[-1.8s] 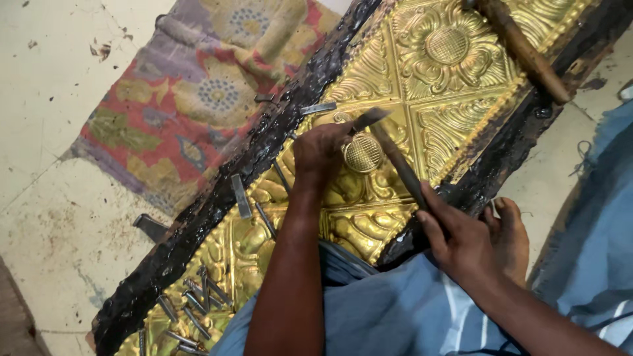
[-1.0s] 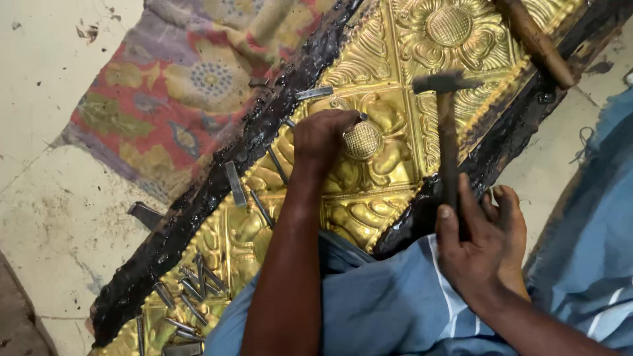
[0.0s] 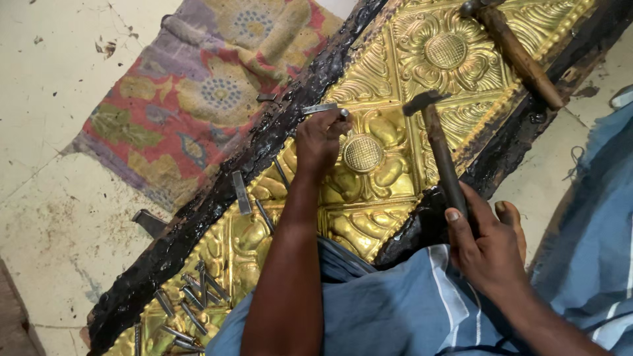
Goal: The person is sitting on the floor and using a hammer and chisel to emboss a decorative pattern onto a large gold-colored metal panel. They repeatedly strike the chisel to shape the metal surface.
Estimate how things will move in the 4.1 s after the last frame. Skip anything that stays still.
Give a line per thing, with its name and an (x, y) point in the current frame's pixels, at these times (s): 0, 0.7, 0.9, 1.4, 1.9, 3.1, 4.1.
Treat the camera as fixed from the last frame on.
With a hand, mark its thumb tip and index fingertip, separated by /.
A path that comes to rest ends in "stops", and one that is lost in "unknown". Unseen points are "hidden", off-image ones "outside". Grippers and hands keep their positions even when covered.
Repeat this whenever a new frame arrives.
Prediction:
cross-peen hammer with dark wooden handle: (441, 158) (400, 159) (544, 126) (405, 161) (427, 160) (411, 176) (421, 152)
short shiny steel chisel: (341, 117) (350, 126) (350, 125) (355, 126) (362, 129) (367, 131) (342, 115)
left hand: (347, 116)/(348, 118) (348, 124)/(346, 117) (349, 127)/(345, 120) (350, 123)/(352, 119) (354, 127)/(360, 130) (353, 136)/(367, 136) (340, 108)/(348, 110)
right hand: (452, 214)/(456, 186) (433, 207)/(447, 166) (462, 207)/(466, 197) (422, 216)/(432, 182) (421, 227)/(432, 199) (404, 239)/(411, 211) (431, 214)/(444, 178)

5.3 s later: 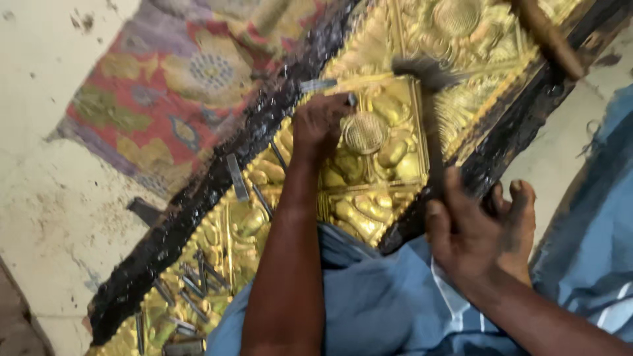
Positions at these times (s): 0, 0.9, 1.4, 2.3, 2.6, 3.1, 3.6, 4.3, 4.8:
cross-peen hammer with dark wooden handle: (433, 133) (420, 140) (423, 128) (404, 158) (413, 157) (404, 171) (426, 173) (452, 146) (429, 134)
short shiny steel chisel: (349, 103) (347, 103) (356, 107) (360, 116) (363, 119) (365, 123) (372, 128) (321, 101) (337, 108)
left hand: (335, 114)/(343, 113) (349, 106)/(347, 101) (345, 107)/(346, 103) (351, 109)/(354, 105) (356, 114)/(360, 108) (354, 111)/(369, 115) (353, 115)/(377, 112) (332, 105)/(330, 100) (338, 106)/(345, 106)
right hand: (427, 204)/(436, 172) (435, 206)/(447, 169) (434, 197)/(448, 153) (419, 212)/(430, 179) (420, 216)/(435, 181) (406, 226)/(421, 187) (413, 227)/(433, 190) (441, 208)/(461, 170) (438, 200)/(452, 160)

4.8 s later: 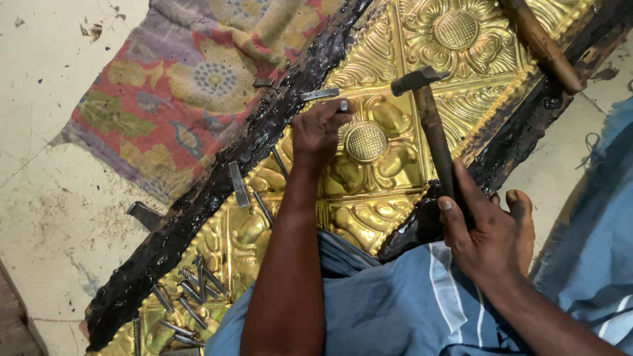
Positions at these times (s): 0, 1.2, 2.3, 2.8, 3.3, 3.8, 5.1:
cross-peen hammer with dark wooden handle: (435, 136) (450, 125) (490, 128) (415, 136) (403, 163) (404, 163) (457, 224)
short shiny steel chisel: (342, 109) (325, 93) (349, 109) (354, 112) (361, 126) (362, 125) (302, 129)
left hand: (344, 107)/(351, 106) (333, 105)/(333, 98) (343, 110)/(345, 104) (349, 110)/(346, 107) (360, 114)/(361, 110) (360, 124)/(362, 117) (289, 103)/(286, 103)
right hand: (444, 203)/(458, 163) (455, 197)/(468, 159) (456, 196)/(465, 164) (440, 202)/(449, 166) (430, 210)/(436, 177) (427, 212)/(435, 179) (495, 274)/(490, 250)

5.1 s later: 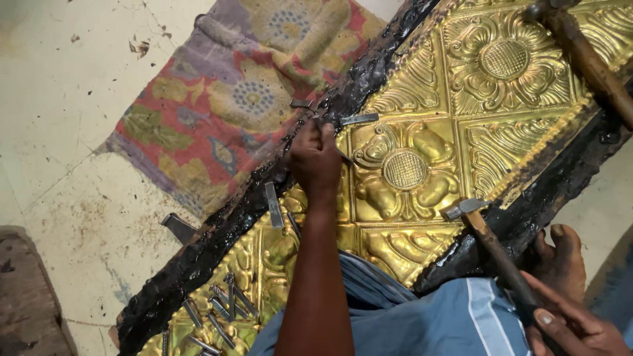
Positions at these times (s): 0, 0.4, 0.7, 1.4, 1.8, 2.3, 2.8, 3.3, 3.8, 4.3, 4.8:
cross-peen hammer with dark wooden handle: (497, 255) (495, 251) (516, 260) (522, 256) (513, 242) (514, 227) (514, 228) (515, 251) (522, 234) (476, 171) (612, 166)
short shiny steel chisel: (341, 155) (353, 152) (338, 197) (337, 181) (312, 190) stops
long steel punch: hidden hidden hidden hidden hidden hidden (222, 302) (236, 258) (372, 143) (383, 139) (389, 141)
left hand: (327, 125)/(324, 124) (340, 152)/(343, 151) (317, 168)/(309, 156) (342, 171)/(331, 165) (212, 193)/(206, 192) (204, 310)/(195, 298) (237, 312)/(214, 303) (255, 256)/(250, 242) (376, 145)/(380, 144) (372, 140)/(371, 135) (370, 143)/(380, 136)
right hand: (540, 315)/(534, 287) (533, 315)/(529, 280) (546, 318)/(536, 279) (566, 308)/(547, 272) (560, 298)/(544, 264) (550, 281)/(535, 254) (548, 286)/(533, 258) (562, 309)/(541, 282) (553, 320)/(560, 288) (510, 256)/(518, 213) (546, 263)/(585, 211)

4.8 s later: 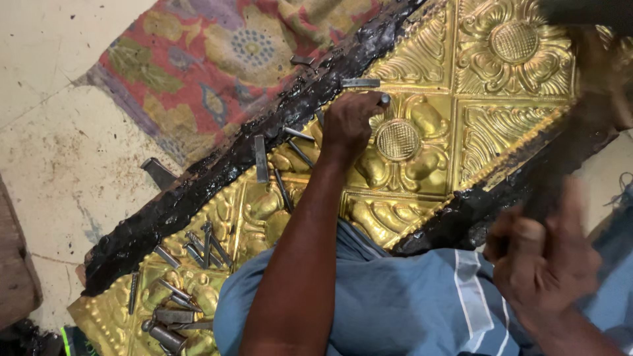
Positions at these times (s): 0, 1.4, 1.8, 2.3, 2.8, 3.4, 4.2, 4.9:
cross-peen hammer with dark wooden handle: (579, 124) (531, 107) (453, 136) (507, 127) (602, 127) (509, 125) (520, 224) (532, 218)
long steel punch: (382, 103) (375, 105) (377, 104) (373, 100) (379, 103) (382, 104) (307, 74) (445, 86)
left hand: (363, 103)/(374, 97) (374, 109)/(368, 103) (367, 104)/(372, 101) (376, 102)/(379, 101) (376, 108)/(379, 99) (373, 102)/(384, 96) (316, 73)/(312, 65) (399, 110)/(393, 93)
right hand: (509, 212)/(549, 166) (536, 206)/(559, 162) (469, 210)/(479, 175) (500, 216)/(525, 175) (546, 226)/(590, 187) (513, 217)/(539, 175) (528, 289)/(547, 262) (527, 284)/(550, 251)

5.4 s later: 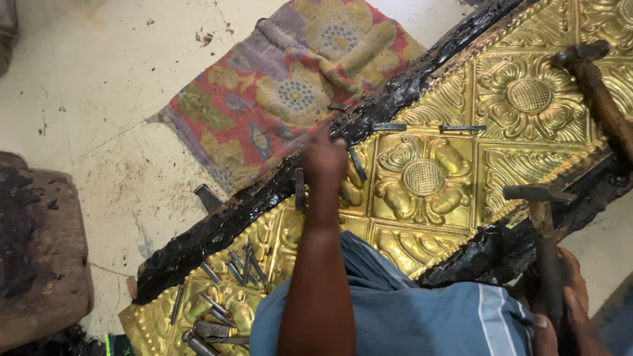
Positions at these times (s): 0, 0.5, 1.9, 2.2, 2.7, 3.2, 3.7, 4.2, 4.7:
cross-peen hammer with dark wooden handle: (548, 252) (549, 245) (495, 177) (473, 174) (542, 137) (499, 152) (496, 150) (545, 139) (436, 172)
blue-grey steel chisel: (357, 163) (357, 145) (379, 144) (386, 142) stops
left hand: (340, 141)/(325, 135) (362, 146)/(355, 139) (393, 144)/(392, 141) (394, 143)/(397, 145) (392, 144)/(397, 143) stops
right hand: (546, 316)/(569, 285) (549, 310)/(574, 281) (509, 251)/(525, 206) (501, 248)/(510, 204) (540, 243)/(565, 197) (515, 248)/(535, 204) (498, 243)/(520, 195) (521, 235)/(559, 192) (472, 250)/(473, 205)

